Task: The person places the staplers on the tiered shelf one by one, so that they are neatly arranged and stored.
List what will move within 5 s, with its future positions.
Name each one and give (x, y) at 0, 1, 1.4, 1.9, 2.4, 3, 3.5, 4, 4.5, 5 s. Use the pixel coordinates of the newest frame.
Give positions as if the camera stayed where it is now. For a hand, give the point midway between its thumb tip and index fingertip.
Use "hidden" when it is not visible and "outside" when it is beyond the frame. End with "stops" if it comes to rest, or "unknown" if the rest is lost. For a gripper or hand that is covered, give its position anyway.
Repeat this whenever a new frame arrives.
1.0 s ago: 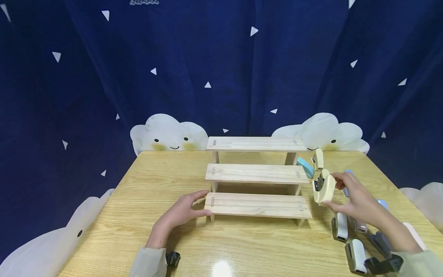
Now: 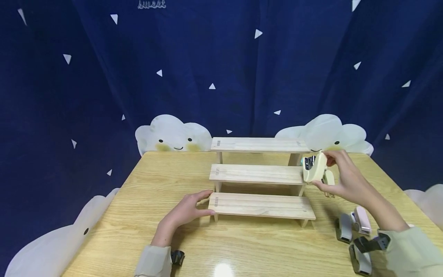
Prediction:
cream mini stapler: (315, 168) (275, 147) (257, 142) (240, 137) (231, 138) stops
right hand: (317, 168) (279, 147) (261, 142) (242, 137) (233, 138) (229, 138) (234, 134) (273, 129) (304, 134) (318, 151)

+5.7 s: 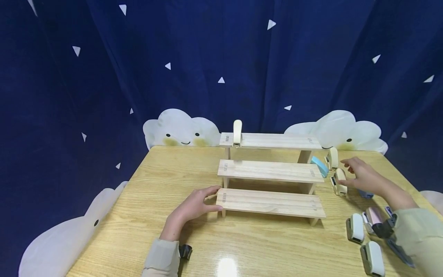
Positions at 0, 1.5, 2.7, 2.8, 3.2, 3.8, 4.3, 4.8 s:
cream mini stapler: (339, 182) (344, 175) (335, 143) (330, 141) (307, 135) (278, 132) (265, 133) (260, 134)
right hand: (340, 172) (347, 175) (341, 144) (336, 142) (313, 136) (282, 133) (269, 133) (263, 133)

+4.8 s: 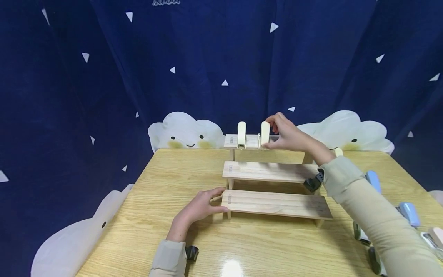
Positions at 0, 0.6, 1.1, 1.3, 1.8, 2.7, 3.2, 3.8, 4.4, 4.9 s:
blue mini stapler: (371, 186) (371, 186) (371, 186) (371, 186) (371, 186) (371, 186) (373, 183) (373, 184) (373, 178) (370, 162)
right hand: (267, 134) (263, 134) (282, 131) (297, 131) (340, 141) (372, 173) (373, 182) (373, 183) (375, 179) (375, 164)

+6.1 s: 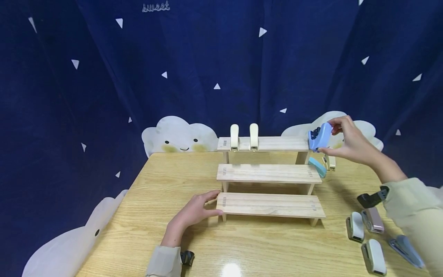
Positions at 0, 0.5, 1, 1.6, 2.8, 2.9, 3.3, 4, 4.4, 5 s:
blue mini stapler: (320, 137) (299, 135) (283, 136) (277, 137) stops
right hand: (327, 138) (304, 135) (289, 136) (281, 136) (305, 132) (313, 132) (328, 140) (320, 160) (316, 164) (319, 167)

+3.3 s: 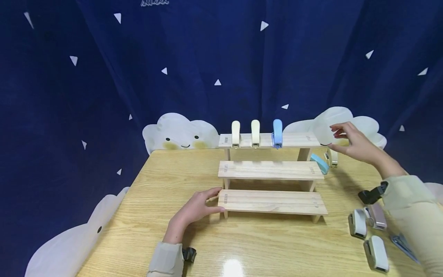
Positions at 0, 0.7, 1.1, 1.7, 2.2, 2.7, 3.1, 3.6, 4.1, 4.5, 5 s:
turquoise mini stapler: (320, 164) (320, 164) (320, 163) (322, 165) (321, 165) (319, 164) (321, 162) (327, 151) (330, 136) (328, 131) (304, 131)
right hand: (331, 137) (323, 157) (318, 161) (322, 164) (323, 163) (319, 166) (322, 164) (330, 153) (333, 136) (330, 130) (308, 131)

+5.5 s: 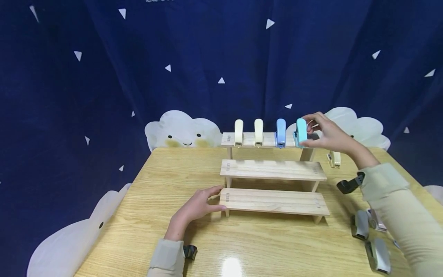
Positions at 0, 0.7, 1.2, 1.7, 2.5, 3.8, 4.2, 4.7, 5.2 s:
cream mini stapler: (335, 158) (335, 158) (335, 158) (333, 151) (334, 156) (319, 139) hidden (261, 156) (242, 164)
right hand: (303, 132) (327, 131) (337, 147) (337, 155) (337, 159) (339, 139) (313, 142) (271, 156) (246, 164)

